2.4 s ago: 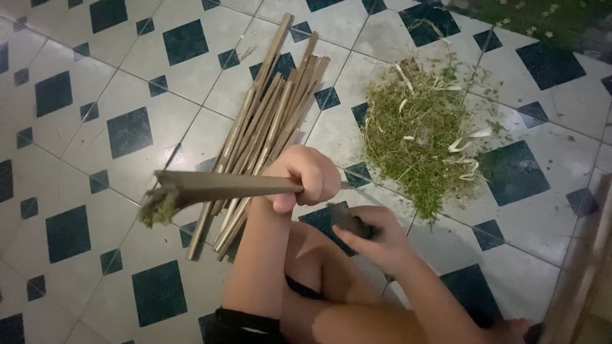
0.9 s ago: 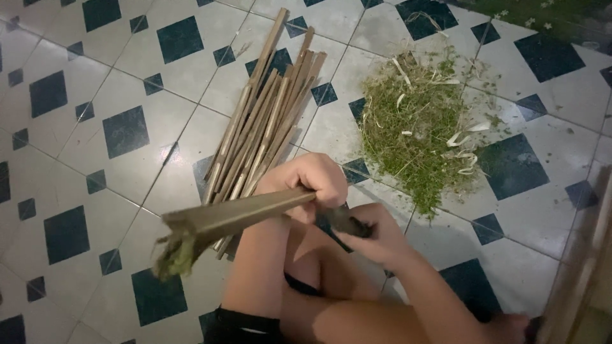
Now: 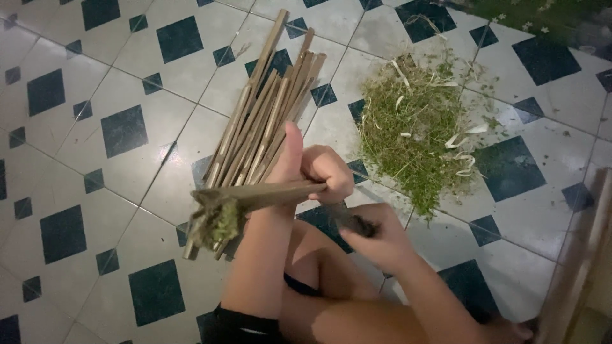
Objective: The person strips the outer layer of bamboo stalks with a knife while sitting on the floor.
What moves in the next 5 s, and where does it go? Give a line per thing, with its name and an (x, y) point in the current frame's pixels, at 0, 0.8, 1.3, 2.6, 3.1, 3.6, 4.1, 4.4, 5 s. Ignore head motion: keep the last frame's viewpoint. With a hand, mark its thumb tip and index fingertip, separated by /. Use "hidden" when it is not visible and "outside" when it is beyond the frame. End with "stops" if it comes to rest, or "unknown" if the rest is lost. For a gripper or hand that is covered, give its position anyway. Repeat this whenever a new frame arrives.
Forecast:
long split bamboo strip: (304, 190) (301, 188) (294, 180) (298, 141) (307, 139) (315, 144) (297, 139) (276, 137) (277, 145)
dark-bladed knife: (351, 222) (352, 217) (373, 210) (361, 186) (363, 185) (370, 185) (362, 182) (352, 189) (351, 194)
left hand: (271, 127)/(312, 202) (276, 125)/(307, 198) (276, 121)/(310, 195) (309, 130)/(303, 158) (319, 143)/(307, 155) (326, 138)/(316, 162) (295, 122)/(302, 151) (278, 124)/(283, 154) (256, 117)/(281, 160)
right hand: (344, 227)/(370, 246) (345, 222)/(375, 244) (357, 206)/(377, 229) (372, 185)/(356, 216) (375, 177)/(361, 220) (377, 177)/(373, 214) (366, 220)/(368, 187) (367, 193)/(360, 227) (363, 194)/(355, 229)

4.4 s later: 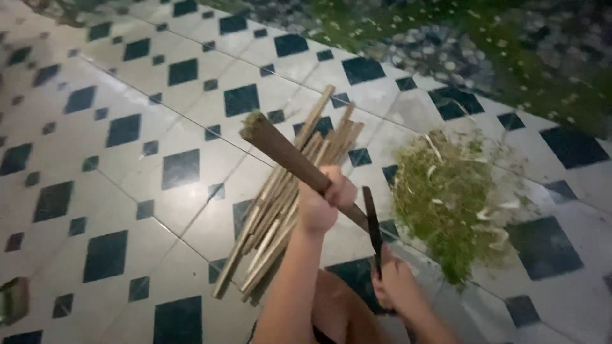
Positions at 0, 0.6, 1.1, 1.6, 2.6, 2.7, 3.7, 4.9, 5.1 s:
long split bamboo strip: (320, 183) (321, 189) (321, 196) (319, 199) (315, 191) (317, 193) (315, 192) (325, 199) (326, 198)
left hand: (324, 171)/(324, 197) (308, 164)/(322, 202) (316, 166)/(325, 212) (317, 171)/(320, 214) (298, 168)/(320, 204) (301, 170)/(323, 205) (292, 167)/(320, 205) (319, 165)/(332, 218) (310, 166)/(334, 220)
right hand: (390, 246)/(381, 280) (387, 246)/(377, 280) (389, 252)/(382, 283) (382, 252)/(374, 282) (386, 244)/(386, 276) (388, 241)/(385, 275) (393, 238)/(390, 269) (380, 243)/(373, 270) (381, 243)/(370, 268)

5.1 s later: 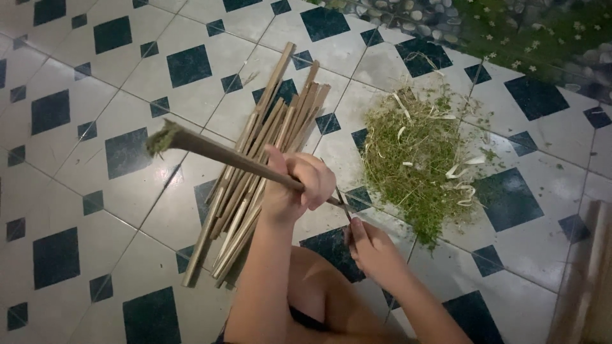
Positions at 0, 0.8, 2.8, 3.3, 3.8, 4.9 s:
long split bamboo strip: (290, 183) (314, 173) (341, 170) (364, 176) (327, 166) (276, 179)
dark-bladed knife: (347, 212) (369, 212) (385, 206) (379, 208) (373, 209) (335, 220)
left hand: (268, 146)/(301, 206) (340, 191)/(338, 184) (360, 167)/(351, 169) (379, 172)/(376, 174) (346, 161)/(343, 163) (312, 185)/(297, 180)
right hand: (356, 219)/(347, 245) (379, 205)/(364, 228) (398, 197)/(380, 214) unknown

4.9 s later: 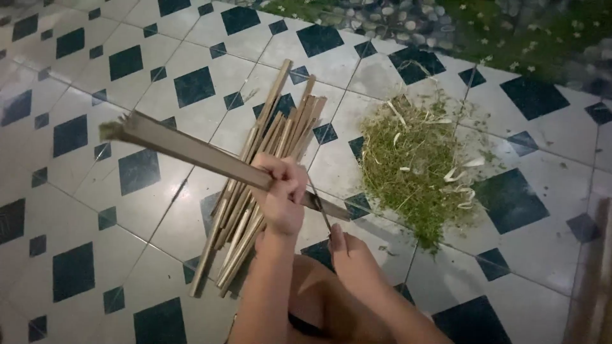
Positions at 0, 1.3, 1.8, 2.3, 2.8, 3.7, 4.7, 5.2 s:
long split bamboo strip: (261, 180) (279, 190) (297, 197) (288, 192) (290, 188) (279, 186) (268, 183) (269, 185)
dark-bladed knife: (326, 220) (339, 218) (339, 218) (336, 214) (347, 211) (341, 213) (340, 212) (334, 209)
left hand: (295, 184)/(280, 180) (310, 193)/(297, 190) (334, 197)/(310, 201) (327, 189)/(304, 195) (325, 187)/(304, 192) (308, 170)/(293, 183) (284, 166)/(278, 181) (285, 169)/(278, 179)
right hand: (337, 228)/(333, 261) (348, 224)/(350, 255) (350, 218)/(342, 258) (349, 220)/(338, 250) (359, 220)/(347, 240) (355, 219)/(343, 246) (346, 220)/(339, 234) (346, 215)/(335, 227)

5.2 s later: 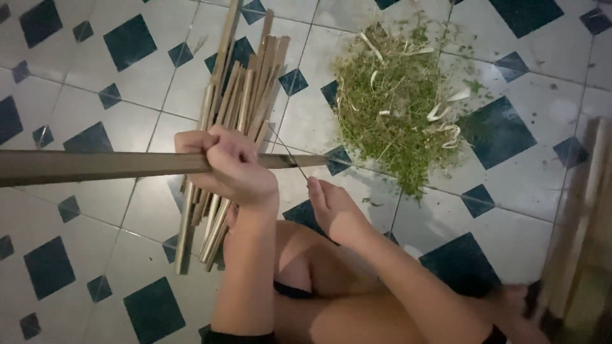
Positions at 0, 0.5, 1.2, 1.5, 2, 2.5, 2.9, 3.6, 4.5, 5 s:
long split bamboo strip: (201, 162) (209, 172) (203, 169) (219, 169) (217, 167) (217, 169) (220, 168) (227, 175) (209, 172) (210, 171)
dark-bladed knife: (301, 170) (298, 171) (304, 173) (300, 174) (305, 175) (310, 176) (302, 179) (312, 175) (312, 180) (307, 182)
left hand: (219, 138)/(210, 153) (229, 144)/(217, 163) (221, 144)/(214, 158) (236, 141)/(231, 160) (240, 138)/(228, 159) (241, 143)/(225, 162) (243, 141)/(228, 162) (255, 146)/(242, 167) (232, 149)/(216, 161) (230, 151)/(219, 162)
right hand: (314, 176)/(307, 187) (311, 180)/(308, 190) (318, 179)/(317, 189) (313, 178)/(310, 193) (316, 181)/(312, 195) (317, 188)/(319, 206) (313, 182)/(312, 196) (320, 181)/(323, 195) (321, 189)/(325, 198) (316, 187)/(320, 199)

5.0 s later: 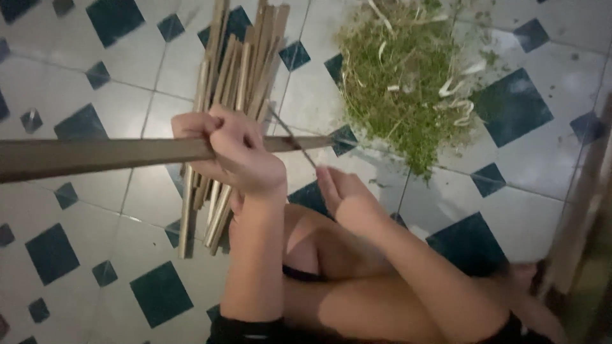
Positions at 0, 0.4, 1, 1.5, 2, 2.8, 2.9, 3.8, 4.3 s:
dark-bladed knife: (310, 160) (324, 151) (316, 156) (335, 152) (329, 143) (316, 155) (314, 154) (321, 154) (332, 151)
left hand: (226, 125)/(214, 138) (219, 119)/(213, 137) (222, 118)/(211, 132) (228, 118)/(215, 133) (228, 117)/(216, 137) (228, 123)/(214, 140) (226, 121)/(218, 137) (213, 116)/(200, 127) (225, 115)/(215, 130)
right hand: (321, 165)/(323, 177) (328, 162)/(331, 170) (324, 161)/(329, 171) (341, 163)/(345, 171) (333, 155)/(335, 170) (329, 161)/(332, 176) (322, 159)/(325, 174) (334, 162)/(333, 176) (341, 158)/(343, 171)

